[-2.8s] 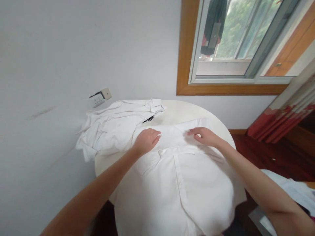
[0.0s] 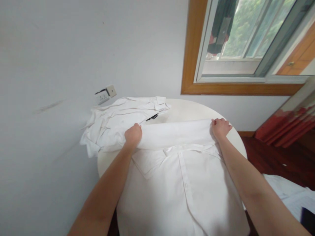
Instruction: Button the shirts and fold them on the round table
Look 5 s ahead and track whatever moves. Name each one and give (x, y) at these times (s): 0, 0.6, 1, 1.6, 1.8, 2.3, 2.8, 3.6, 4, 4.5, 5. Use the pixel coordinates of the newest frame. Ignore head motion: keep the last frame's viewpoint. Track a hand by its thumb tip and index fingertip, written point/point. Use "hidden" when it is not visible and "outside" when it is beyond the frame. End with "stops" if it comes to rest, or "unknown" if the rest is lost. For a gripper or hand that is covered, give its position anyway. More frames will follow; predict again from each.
white button-up shirt: (183, 175) (181, 176) (181, 176) (182, 166) (177, 156) (178, 157) (178, 159) (177, 160) (179, 159) (180, 156) (180, 154)
left hand: (140, 127)/(137, 129) (163, 133)/(163, 127) (157, 131)/(155, 126) (154, 116)/(150, 113) (153, 113)/(153, 109) (168, 130)/(169, 124) (170, 135)/(169, 125) (175, 138)/(178, 130) (168, 183)/(174, 162) (162, 198)/(169, 187) (132, 188)/(149, 181)
right hand: (214, 120)/(215, 122) (188, 129)/(186, 124) (201, 125)/(206, 121) (215, 117)/(216, 117) (212, 113)/(213, 113) (204, 113)/(206, 108) (179, 135)/(180, 126) (182, 135)/(180, 127) (206, 179)/(196, 166) (215, 194)/(201, 183) (246, 186)/(224, 171)

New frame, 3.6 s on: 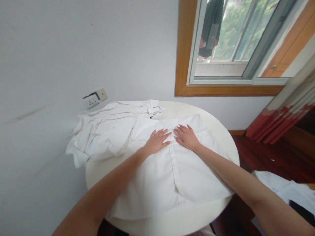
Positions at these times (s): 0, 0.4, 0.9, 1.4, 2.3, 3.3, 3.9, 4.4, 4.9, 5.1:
white button-up shirt: (172, 164) (173, 164) (174, 161) (174, 158) (172, 127) (171, 131) stops
left hand: (170, 142)/(172, 133) (163, 190)/(168, 168) (157, 207)/(164, 194) (124, 199)/(142, 190) (136, 120)/(134, 117) (137, 125)/(136, 121) (136, 124)/(135, 118) (133, 122)/(130, 112) (165, 132)/(165, 128) (165, 135)/(164, 128)
right hand: (176, 138)/(174, 130) (200, 183)/(190, 170) (210, 197)/(196, 187) (239, 186)/(218, 172) (209, 113)/(209, 114) (207, 115)/(209, 116) (205, 116)/(205, 116) (200, 119)/(202, 118) stops

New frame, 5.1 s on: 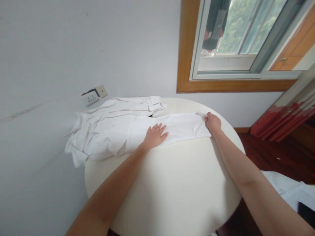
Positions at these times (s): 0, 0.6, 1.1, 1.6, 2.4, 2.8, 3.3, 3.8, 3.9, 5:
white button-up shirt: (172, 129) (171, 130) (172, 130) (174, 143) (178, 143) (177, 143) (175, 143) (176, 145) (176, 145) (212, 142)
left hand: (167, 134)/(166, 127) (166, 134)/(165, 127) (166, 135)/(165, 127) (160, 146)/(165, 140) (179, 143)/(179, 135) (172, 138)/(173, 132) (155, 134)/(155, 128) (170, 152)/(167, 141) (167, 154)/(166, 143) (186, 138)/(186, 129)
right hand: (206, 117)/(207, 117) (197, 119)/(196, 119) (186, 130)/(186, 123) (194, 141)/(192, 134) (204, 127)/(204, 121) (190, 129)/(189, 124) (189, 136)/(190, 129) (190, 152)/(186, 140) (192, 156)/(188, 142) (220, 164)/(219, 151)

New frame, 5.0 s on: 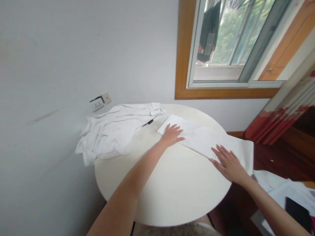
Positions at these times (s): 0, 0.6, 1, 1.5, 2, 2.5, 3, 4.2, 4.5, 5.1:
white button-up shirt: (206, 142) (205, 122) (205, 120) (206, 120) (202, 115) stops
white button-up shirt: (115, 130) (115, 130) (115, 130) (115, 130) (118, 128) (125, 131) (142, 145) (154, 149) (161, 152) (168, 171)
left hand: (183, 138)/(183, 131) (157, 138)/(157, 135) (158, 139)/(159, 136) (147, 128)/(146, 120) (132, 127)/(133, 126) (136, 115)/(134, 115) (164, 132)/(162, 135) (136, 142)/(142, 136) (144, 153)/(145, 151) (166, 172)/(168, 161)
right hand: (213, 161)/(212, 149) (202, 131)/(206, 127) (200, 128)/(205, 124) (197, 129)/(196, 124) (185, 133)/(181, 131) (184, 134)/(180, 133) (171, 141)/(171, 146) (213, 130)/(213, 130) (218, 116)/(219, 117) (190, 138)/(187, 137)

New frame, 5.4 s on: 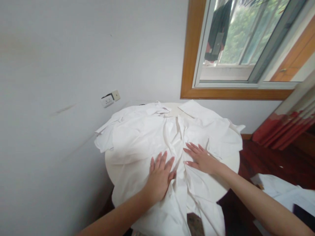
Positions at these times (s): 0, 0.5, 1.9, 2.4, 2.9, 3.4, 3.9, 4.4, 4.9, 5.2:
left hand: (172, 172)/(174, 159) (169, 150)/(169, 147) (162, 135)/(161, 135) (159, 124)/(157, 127) (161, 124)/(159, 128) (161, 120)/(158, 119) (163, 125)/(165, 119) (169, 131)/(171, 129) (169, 128)/(170, 127) (171, 128)/(171, 127)
right hand: (187, 164)/(184, 150) (182, 135)/(184, 135) (183, 136)/(184, 137) (182, 127)/(182, 125) (185, 124)/(184, 123) (189, 120)/(189, 118) (188, 123)/(185, 117) (179, 132)/(173, 130) (176, 126)/(173, 125) (176, 128)/(173, 125)

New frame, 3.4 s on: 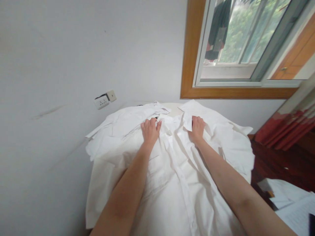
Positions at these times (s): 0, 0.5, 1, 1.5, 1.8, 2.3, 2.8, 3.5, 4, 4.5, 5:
white button-up shirt: (177, 174) (177, 177) (178, 178) (178, 178) (179, 177) (179, 179) stops
left hand: (160, 122)/(157, 121) (163, 127)/(165, 122) (169, 135)/(172, 132) (169, 131)/(170, 130) (171, 131)/(171, 129) stops
right hand: (191, 122)/(191, 119) (190, 125)/(187, 118) (180, 135)/(174, 133) (178, 129)/(174, 127) (177, 131)/(174, 128) (191, 126)/(192, 127) (191, 124)/(192, 122) (187, 140)/(186, 132) (181, 141)/(183, 134) stops

